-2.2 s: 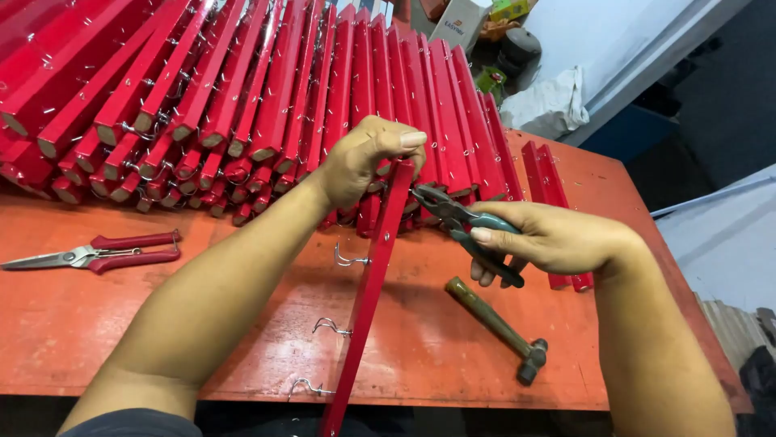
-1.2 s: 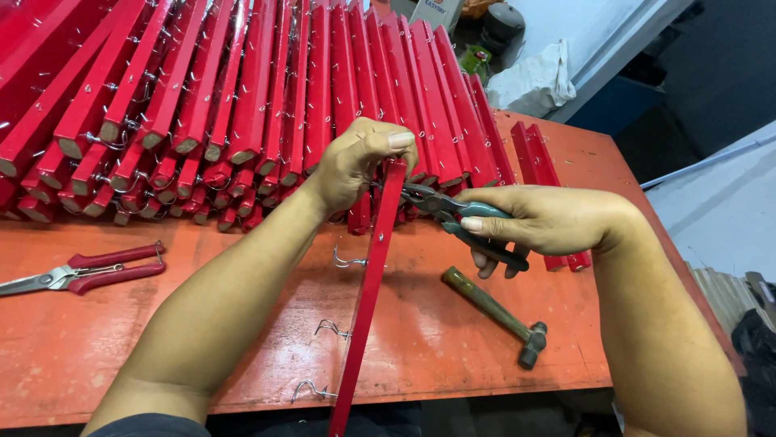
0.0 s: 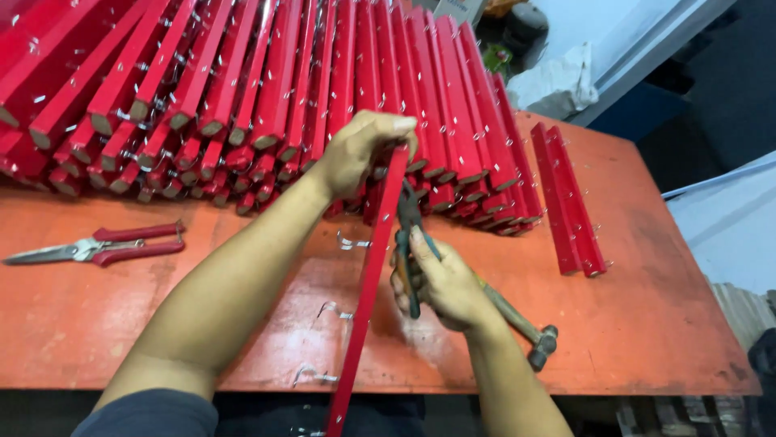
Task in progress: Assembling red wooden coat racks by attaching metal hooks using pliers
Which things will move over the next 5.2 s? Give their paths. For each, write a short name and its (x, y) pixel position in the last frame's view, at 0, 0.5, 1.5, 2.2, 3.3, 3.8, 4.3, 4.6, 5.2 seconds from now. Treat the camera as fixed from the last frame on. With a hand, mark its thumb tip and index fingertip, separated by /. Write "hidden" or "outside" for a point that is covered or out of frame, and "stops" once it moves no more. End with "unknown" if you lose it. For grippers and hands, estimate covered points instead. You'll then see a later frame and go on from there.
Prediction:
teal-handled pliers: (410, 237) (425, 258) (416, 273) (413, 280) (463, 294) (413, 297) (396, 305) (420, 302) (426, 300)
red wooden coat rack with hooks: (370, 285) (393, 280) (388, 278) (386, 284) (390, 303) (371, 288) (371, 286) (403, 274) (408, 276)
left hand: (409, 121)/(409, 162) (394, 191)/(368, 181) (380, 165)/(424, 176) (428, 177)/(434, 202) (436, 239)/(440, 214) (406, 217)/(409, 198) (391, 178)/(410, 177) (373, 222)/(381, 162) (355, 302)/(366, 287)
right hand: (410, 230)/(392, 261) (391, 272)/(400, 259) (378, 286)/(383, 267) (385, 290)/(387, 272) (470, 298)/(449, 302) (419, 293)/(406, 344) (381, 320)/(377, 327) (380, 320)/(386, 298) (381, 324)/(389, 305)

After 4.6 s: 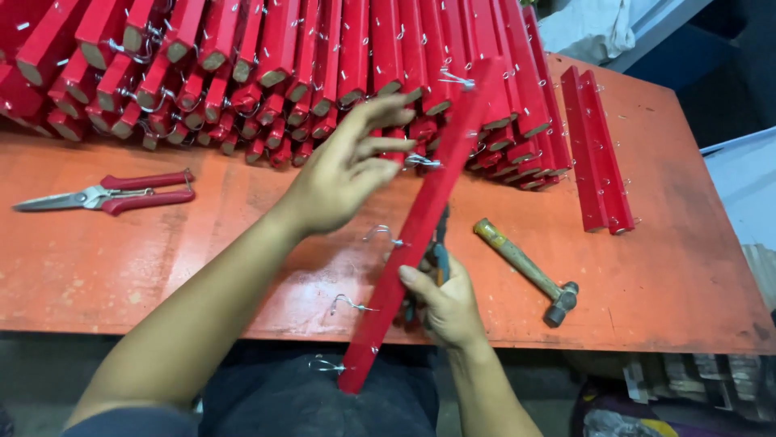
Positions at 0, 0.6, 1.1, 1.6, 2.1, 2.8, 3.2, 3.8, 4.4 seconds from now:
teal-handled pliers: (438, 255) (446, 252) (429, 264) (427, 267) (447, 273) (449, 291) (437, 290) (395, 304) (448, 257)
red wooden coat rack with hooks: (421, 226) (426, 227) (406, 240) (405, 243) (387, 246) (393, 247) (383, 239) (375, 228) (403, 223)
left hand: (391, 167)/(399, 99) (372, 251)/(384, 236) (384, 188)/(431, 193) (396, 198)/(424, 210) (410, 216)/(416, 190) (417, 222)/(418, 201) (402, 216)/(410, 191) (384, 190)/(402, 178) (397, 137)/(399, 157)
right hand: (397, 273)/(403, 251) (399, 276)/(406, 257) (394, 297)/(395, 268) (394, 299)/(392, 268) (446, 282)/(433, 297) (458, 295)/(433, 306) (440, 280)/(430, 316) (398, 299)/(386, 332) (391, 295)/(427, 235)

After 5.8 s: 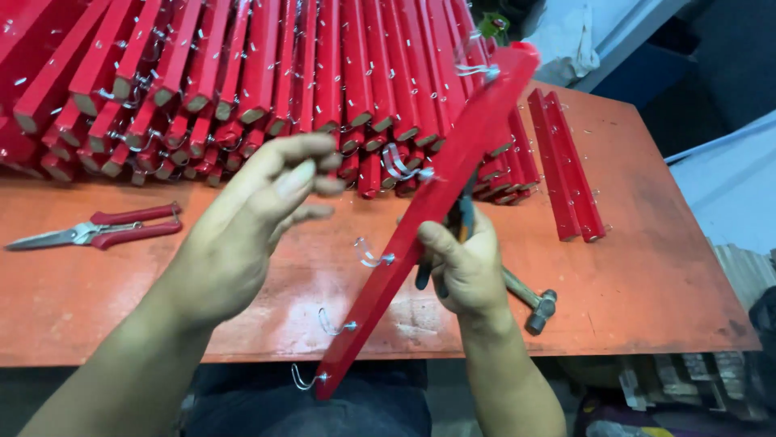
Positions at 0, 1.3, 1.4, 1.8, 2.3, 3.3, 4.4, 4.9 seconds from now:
teal-handled pliers: (462, 218) (373, 237) (372, 236) (363, 246) (404, 263) (353, 290) (392, 288) (405, 316)
red wooden coat rack with hooks: (424, 218) (342, 252) (341, 251) (330, 258) (326, 266) (314, 270) (357, 299) (372, 304)
left hand: (301, 172)/(334, 149) (335, 231)/(360, 200) (346, 245)/(361, 203) (358, 261)/(355, 210) (353, 263)/(349, 221) (336, 253)/(335, 210) (328, 158)/(339, 151) (350, 186)/(351, 212)
right hand: (421, 224)/(431, 214) (331, 275)/(349, 256) (331, 276)/(336, 249) (318, 290)/(321, 253) (416, 277)/(396, 272) (360, 271)/(348, 336) (344, 333)/(354, 307) (347, 356)/(359, 322)

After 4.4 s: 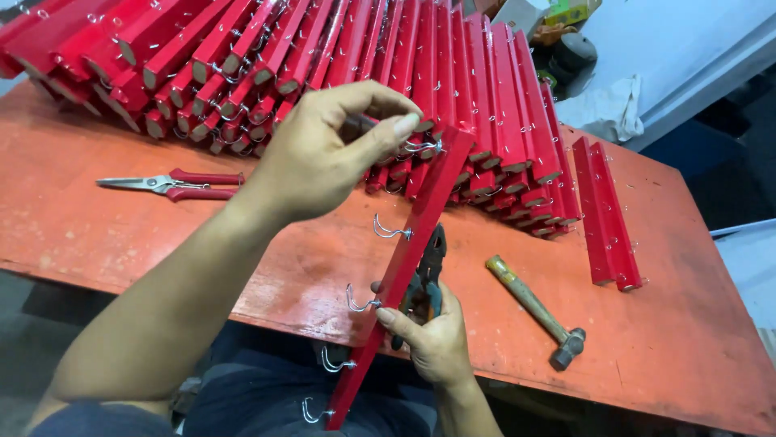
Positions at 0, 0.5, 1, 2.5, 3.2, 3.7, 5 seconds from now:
teal-handled pliers: (429, 277) (438, 305) (425, 306) (426, 276) (459, 222) (411, 237) (409, 273)
red wooden coat rack with hooks: (394, 282) (408, 288) (397, 295) (356, 274) (362, 283) (352, 278) (386, 270)
left hand: (413, 124)/(421, 123) (421, 159)/(418, 181) (401, 182)/(415, 174) (400, 208)/(400, 166) (410, 218)/(413, 177) (384, 204)/(395, 164) (414, 210)/(420, 175)
right hand: (379, 310)/(389, 291) (378, 332)/(392, 305) (374, 331)/(386, 308) (424, 292)/(409, 294) (466, 237)/(464, 248) (414, 212)/(408, 276) (373, 297)/(383, 285)

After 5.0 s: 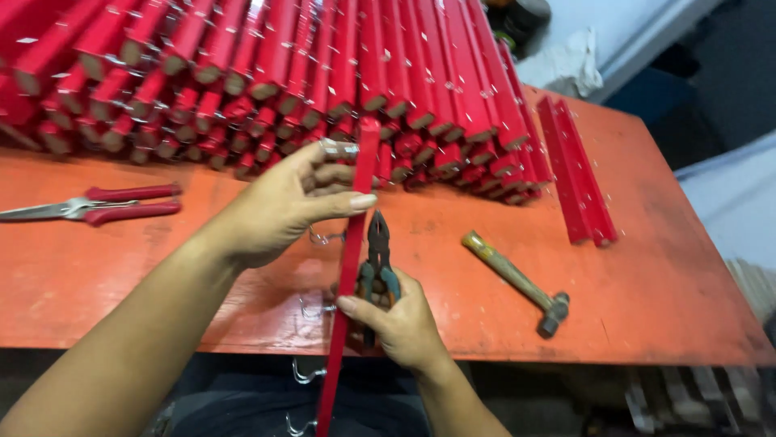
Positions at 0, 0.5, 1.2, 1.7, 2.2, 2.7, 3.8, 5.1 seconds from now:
teal-handled pliers: (378, 269) (459, 212) (482, 223) (556, 206) (614, 139) (573, 86) (529, 76) (593, 157)
red wooden coat rack with hooks: (349, 273) (429, 229) (485, 182) (569, 156) (607, 113) (563, 77) (552, 109) (549, 137)
left hand: (368, 203)/(372, 160) (425, 268)/(400, 210) (443, 191)/(438, 185) (518, 144)/(511, 146) (554, 162)/(554, 122) (547, 173)/(556, 139) (544, 195)/(540, 149) (546, 195)/(540, 148)
right hand: (341, 302)/(352, 286) (424, 219)/(433, 230) (443, 235)/(451, 221) (491, 206)/(501, 206) (573, 146)/(585, 150) (545, 105)/(559, 114) (512, 94)/(527, 104) (565, 180)/(593, 183)

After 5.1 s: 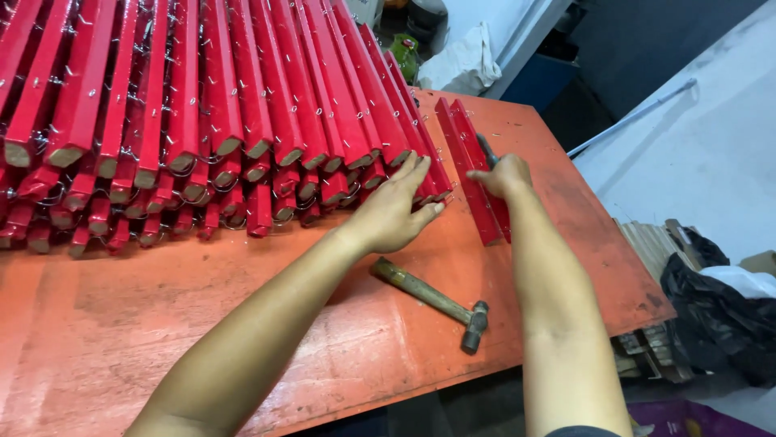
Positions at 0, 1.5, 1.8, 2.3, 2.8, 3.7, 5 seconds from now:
teal-handled pliers: (489, 154) (479, 165) (440, 209) (492, 219) (405, 175) (279, 205) (261, 281)
red wooden coat rack with hooks: (467, 172) (402, 166) hidden (176, 289) hidden hidden outside
left hand: (438, 208)/(427, 159) (408, 161)/(424, 110) (368, 144)/(363, 147) (240, 171)/(261, 149) (238, 233)/(261, 189) (29, 31)/(178, 29) (135, 135)/(220, 175)
right hand: (467, 181)/(494, 178) (483, 163)/(493, 145) (448, 207)/(453, 166) (460, 185)/(468, 182) (341, 148)/(341, 149) (232, 227)/(230, 225) (221, 314)/(222, 303)

